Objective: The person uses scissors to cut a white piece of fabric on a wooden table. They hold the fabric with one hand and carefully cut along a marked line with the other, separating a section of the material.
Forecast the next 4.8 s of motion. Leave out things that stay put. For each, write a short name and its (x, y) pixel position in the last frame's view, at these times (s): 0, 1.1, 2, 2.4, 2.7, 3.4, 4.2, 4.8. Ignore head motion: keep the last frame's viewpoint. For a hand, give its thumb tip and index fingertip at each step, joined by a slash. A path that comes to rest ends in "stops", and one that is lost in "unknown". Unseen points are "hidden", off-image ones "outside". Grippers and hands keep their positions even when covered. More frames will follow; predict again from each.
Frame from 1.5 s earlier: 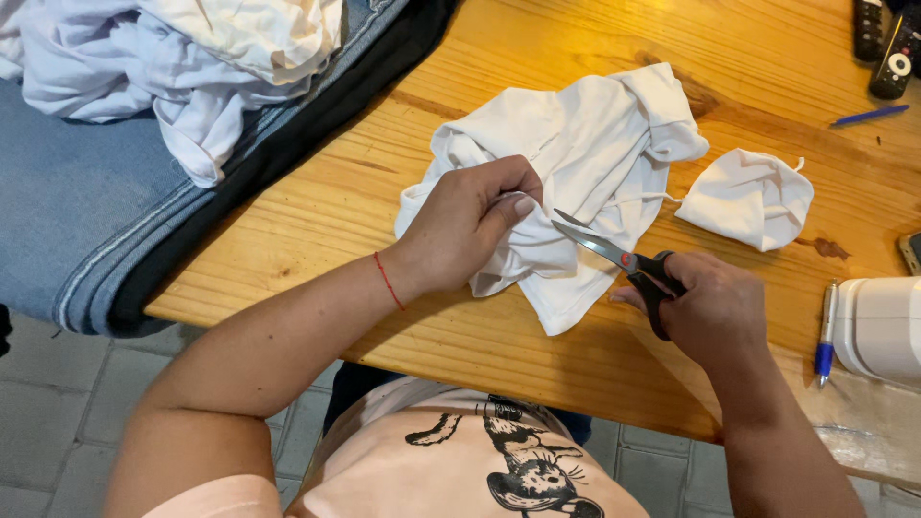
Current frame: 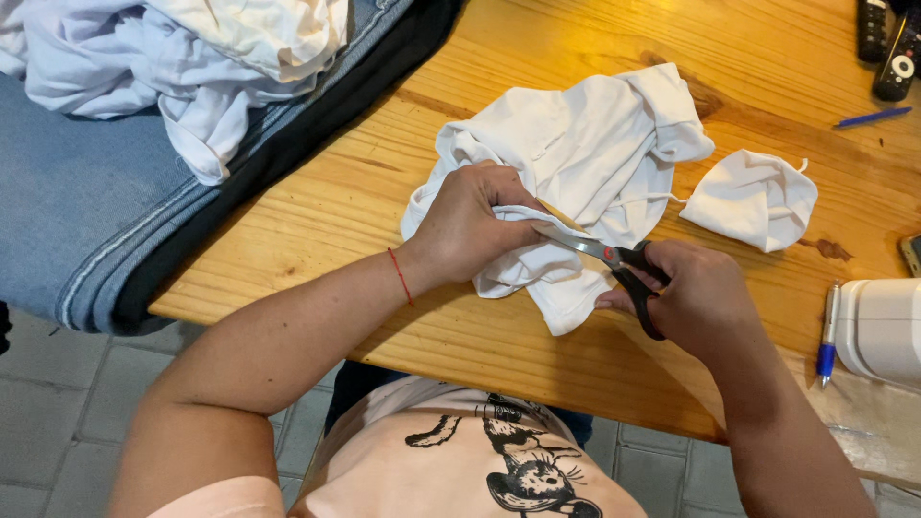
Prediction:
black-handled scissors: (612, 256) (611, 258) (619, 257) (613, 254) (603, 249) (632, 254) stops
left hand: (551, 230)/(553, 218) (550, 228)/(550, 222) (537, 227)/(540, 217) (543, 228)/(542, 222) (546, 233)/(549, 223) (505, 250)/(497, 228) (507, 188)/(458, 178) (531, 207)/(520, 206)
right hand: (601, 300)/(656, 284) (600, 300)/(657, 286) (608, 296)/(673, 291) (602, 292)/(661, 281) (594, 288)/(649, 271) (624, 283)/(689, 284) (620, 290)/(686, 294) (620, 291)/(685, 297)

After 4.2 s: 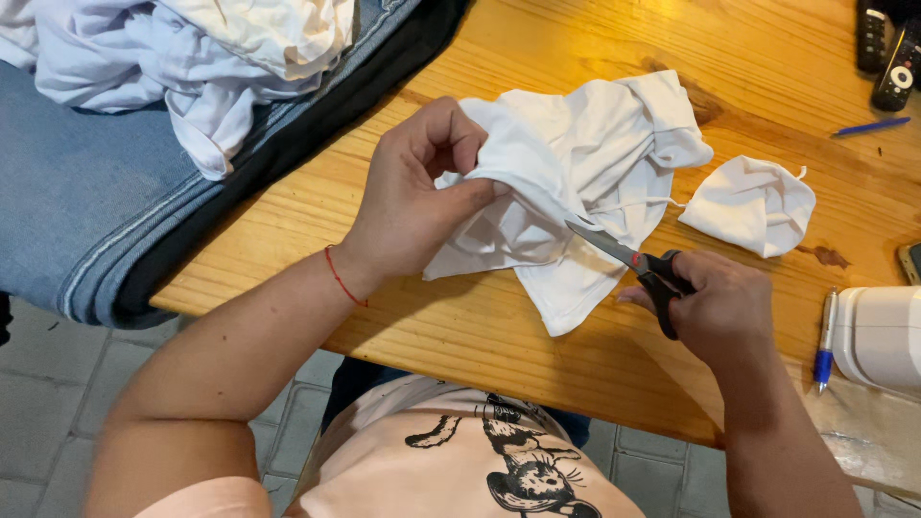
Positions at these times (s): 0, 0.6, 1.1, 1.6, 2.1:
left hand: (509, 186)/(461, 175) (533, 206)/(522, 205) (511, 215)/(506, 217) (545, 228)/(537, 210) (549, 211)/(543, 207)

